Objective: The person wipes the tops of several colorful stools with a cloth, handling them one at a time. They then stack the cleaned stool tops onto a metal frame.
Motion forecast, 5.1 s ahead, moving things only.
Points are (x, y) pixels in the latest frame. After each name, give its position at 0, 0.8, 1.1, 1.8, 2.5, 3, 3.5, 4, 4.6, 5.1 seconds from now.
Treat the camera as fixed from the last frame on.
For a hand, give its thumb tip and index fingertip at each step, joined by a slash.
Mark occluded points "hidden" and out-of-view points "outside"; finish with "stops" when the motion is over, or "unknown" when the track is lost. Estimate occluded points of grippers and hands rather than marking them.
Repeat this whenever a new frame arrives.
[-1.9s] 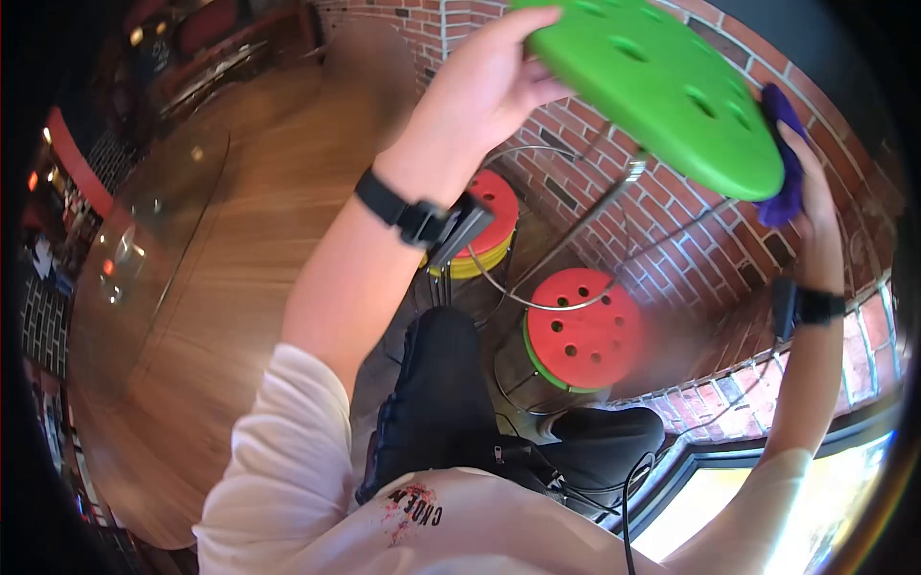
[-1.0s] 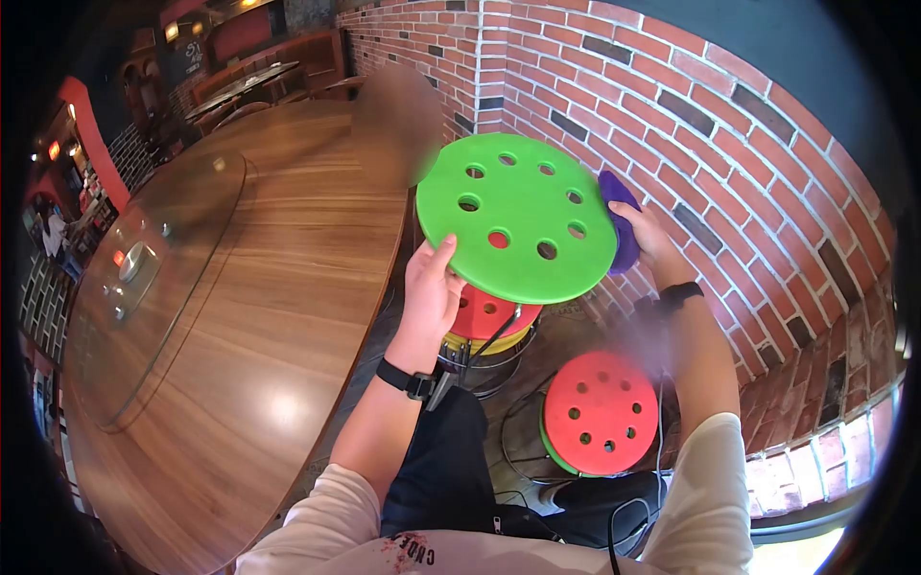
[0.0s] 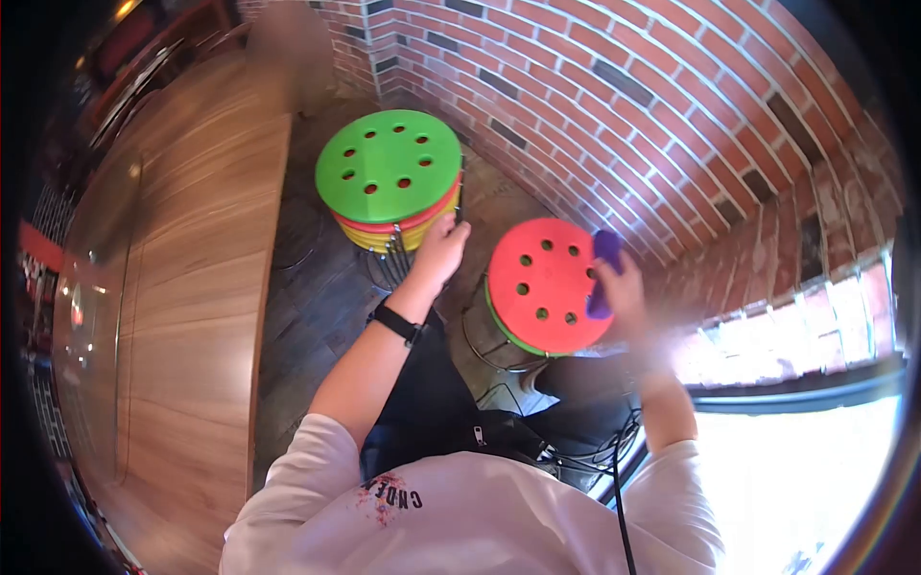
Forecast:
purple cloth: (604, 270) (576, 259) (549, 287) (554, 228) (541, 220) (591, 299) (604, 259) (565, 257) (541, 229) (553, 285)
left hand: (469, 224)/(458, 215) (499, 267)/(493, 271) (498, 267)/(494, 271) (499, 271)/(494, 272) (499, 268)/(494, 271) (500, 268)/(494, 271) (498, 267)/(494, 267) stops
right hand: (597, 261)/(601, 254) (559, 271)/(568, 262) (546, 302)/(552, 288) (540, 234)/(550, 232) (526, 226)/(537, 223) (584, 310)/(593, 296) (599, 263)/(607, 254) (560, 275)/(563, 259) (536, 242)/(539, 228) (552, 302)/(550, 285)

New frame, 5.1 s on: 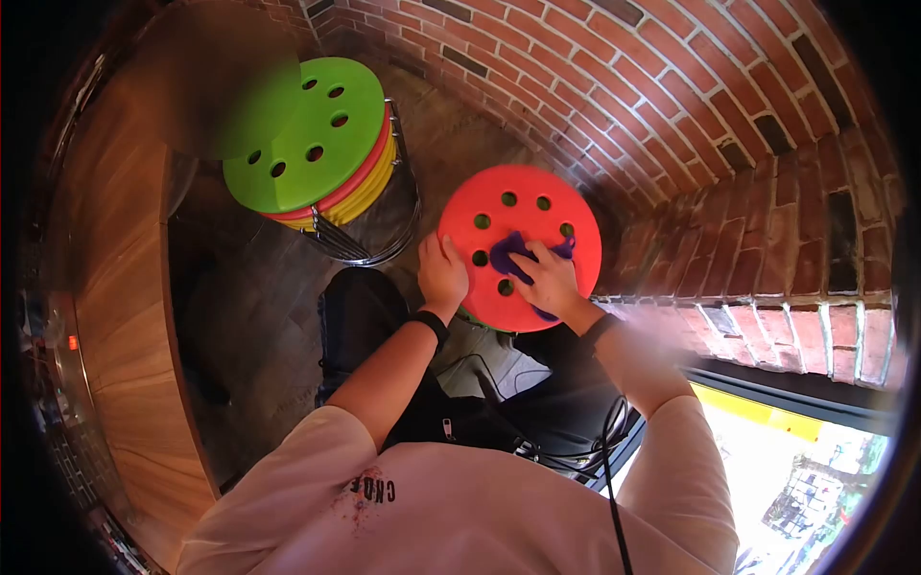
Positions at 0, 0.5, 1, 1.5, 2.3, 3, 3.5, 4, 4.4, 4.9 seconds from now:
purple cloth: (517, 256) (525, 174) (526, 221) (484, 171) (576, 256) (584, 265) (449, 254) (453, 287) (453, 252) (571, 210)
left hand: (448, 238)/(439, 231) (446, 238)/(441, 233) (446, 238)/(441, 232) (447, 237)/(440, 231) (447, 235)/(443, 229) (430, 239)/(442, 244) (412, 234)/(441, 250) (409, 232)/(444, 251) (410, 234)/(445, 252) (421, 231)/(448, 251)
right hand: (515, 277)/(512, 256) (515, 190)/(522, 174) (526, 239)/(530, 220) (478, 190)/(482, 179) (564, 269)/(578, 257) (572, 276)/(587, 264) (448, 278)/(450, 254) (463, 318)/(451, 295) (457, 273)/(451, 250) (560, 219)/(572, 206)

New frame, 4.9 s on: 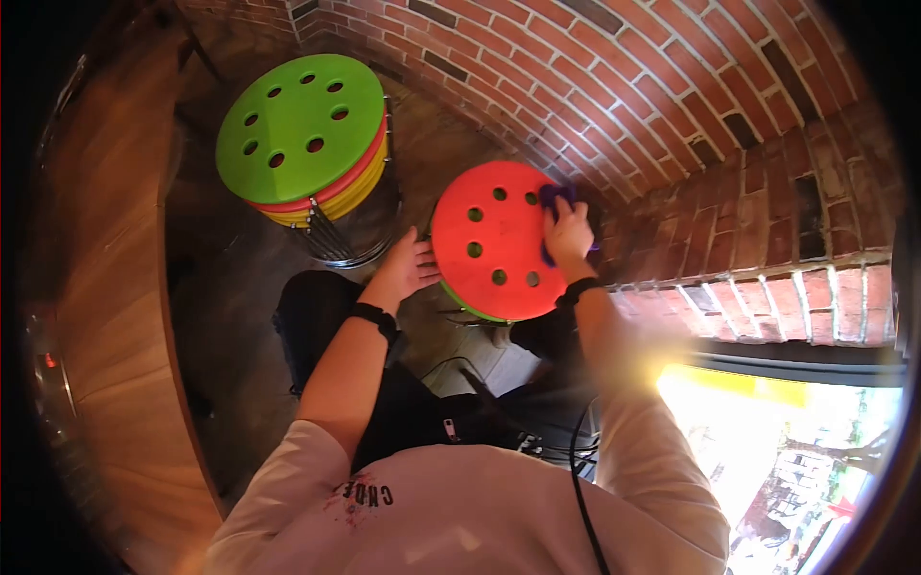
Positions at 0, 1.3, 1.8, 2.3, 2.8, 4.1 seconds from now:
red stool with metal legs: (507, 240) (563, 203) (789, 20) outside outside (298, 114)
purple cloth: (557, 203) (662, 247) (841, 172) outside outside (484, 281)
left hand: (415, 225)/(439, 245) (487, 188)/(491, 196) unknown
right hand: (547, 211)/(558, 199) (671, 221)/(650, 217) (867, 151)/(835, 114) outside outside (475, 307)/(483, 286)

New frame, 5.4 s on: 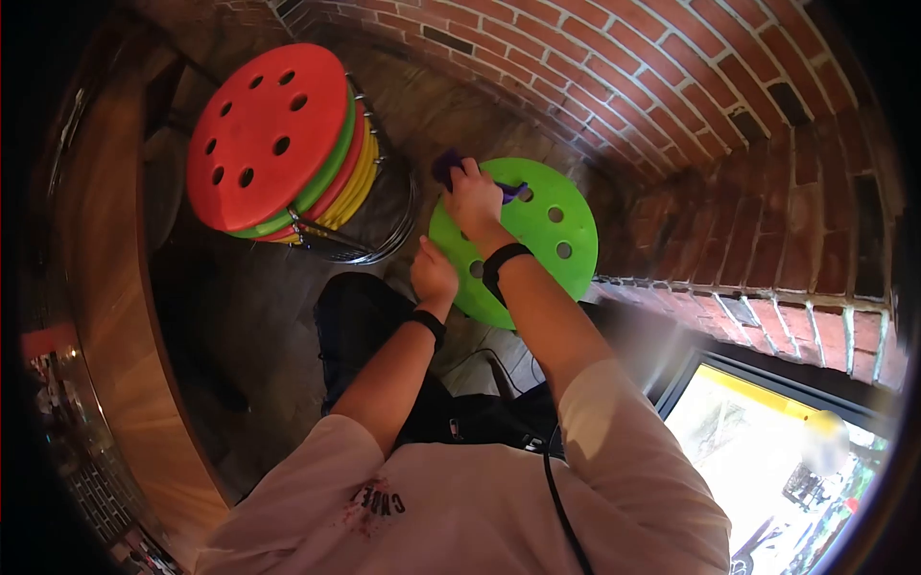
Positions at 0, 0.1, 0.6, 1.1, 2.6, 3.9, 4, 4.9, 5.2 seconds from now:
purple cloth: (453, 170) (457, 167) (563, 200) (532, 286) (557, 249) (548, 161) (538, 147) (457, 198) (491, 297)
left hand: (425, 235)/(436, 247) (425, 234)/(436, 247) (424, 236)/(436, 249) (424, 235)/(437, 245) (428, 231)/(440, 242) (435, 224)/(446, 233) (435, 226)/(446, 237) (417, 225)/(456, 220) (395, 221)/(446, 221)
right hand: (447, 189)/(458, 180) (454, 186)/(465, 177) (560, 222)/(567, 204) (539, 310)/(536, 288) (554, 273)/(564, 253) (537, 177)/(547, 166) (526, 164)/(537, 157) (457, 223)/(459, 201) (499, 322)/(491, 300)

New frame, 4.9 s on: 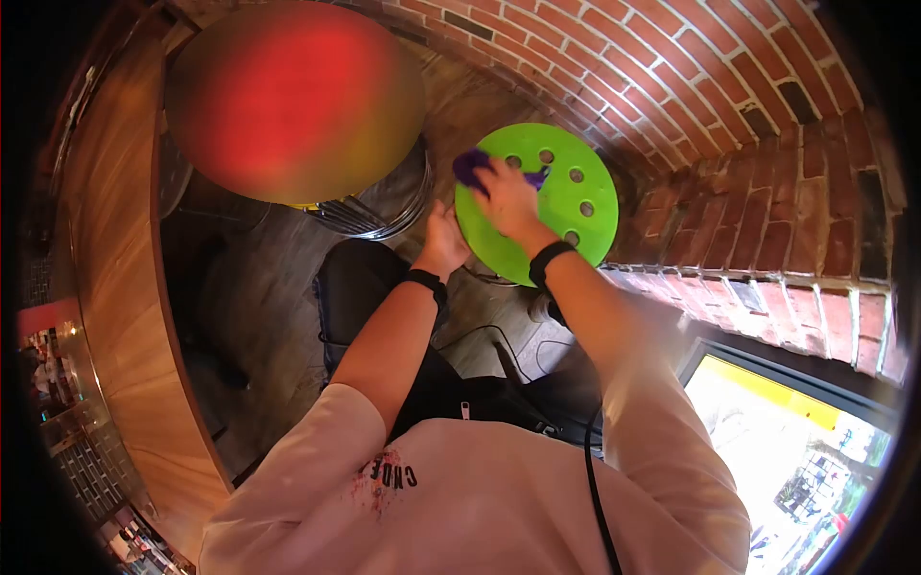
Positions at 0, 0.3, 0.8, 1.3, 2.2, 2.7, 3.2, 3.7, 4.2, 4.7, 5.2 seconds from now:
green stool with metal legs: (535, 204) (535, 204) (535, 204) (540, 191) hidden hidden (172, 26) (249, 82) (296, 111) (282, 100) (278, 101)
purple cloth: (476, 170) (507, 268) (612, 200) (626, 233) hidden hidden outside outside (410, 64) (411, 157) (405, 162)
left hand: (435, 196)/(474, 193) (413, 189)/(464, 194) (434, 189)/(464, 197) (464, 179)/(475, 187) unknown
right hand: (476, 193)/(478, 173) (514, 294)/(506, 271) (598, 211)/(616, 196) (624, 193)/(617, 192) unknown

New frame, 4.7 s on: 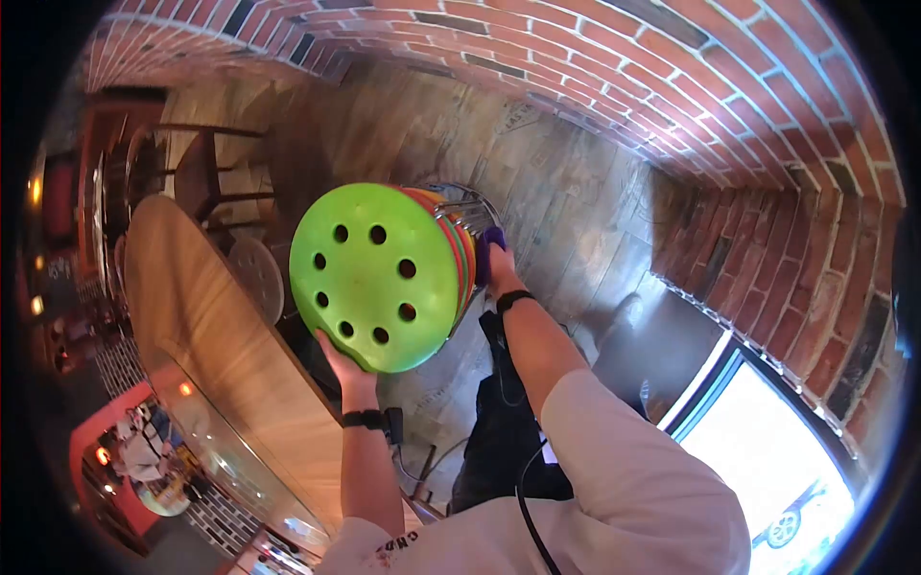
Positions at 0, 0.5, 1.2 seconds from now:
purple cloth: (489, 252) (488, 265) (504, 237)
left hand: (319, 329)/(339, 307) (331, 328)/(350, 312) (354, 325)/(367, 308)
right hand: (486, 241)/(488, 238) (492, 247)/(483, 246) (504, 221)/(497, 220)

